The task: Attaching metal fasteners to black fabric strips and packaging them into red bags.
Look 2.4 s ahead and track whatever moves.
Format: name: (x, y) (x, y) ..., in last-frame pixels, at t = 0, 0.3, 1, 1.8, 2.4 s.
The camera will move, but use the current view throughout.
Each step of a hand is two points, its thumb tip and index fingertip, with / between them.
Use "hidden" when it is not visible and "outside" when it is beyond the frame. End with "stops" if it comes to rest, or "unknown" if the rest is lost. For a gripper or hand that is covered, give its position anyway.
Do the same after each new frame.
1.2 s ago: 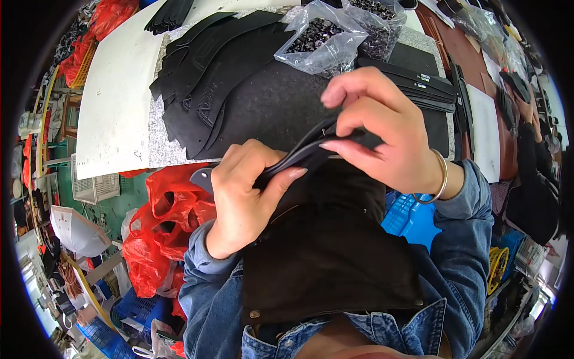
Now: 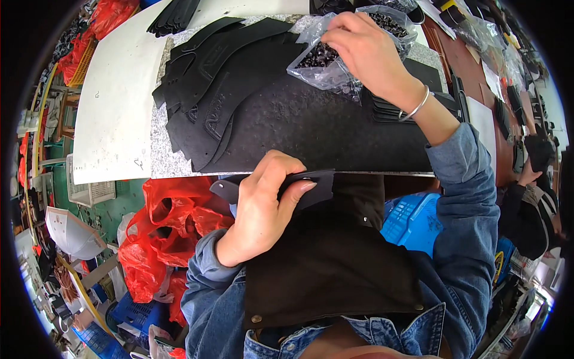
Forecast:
black fabric piece with strip: (276, 186) (272, 191) (281, 200) (289, 211) (92, 124)
small metal fastener: hidden (317, 125) (331, 164) (319, 196) hidden
left hand: (309, 182)/(301, 171) (312, 183)/(299, 174) (320, 200)/(310, 190) (316, 207)/(308, 198) (119, 92)/(111, 96)
right hand: (334, 37)/(324, 33) (326, 126)/(306, 125) (336, 169)/(318, 167) (318, 224)/(327, 199) (351, 149)/(339, 94)

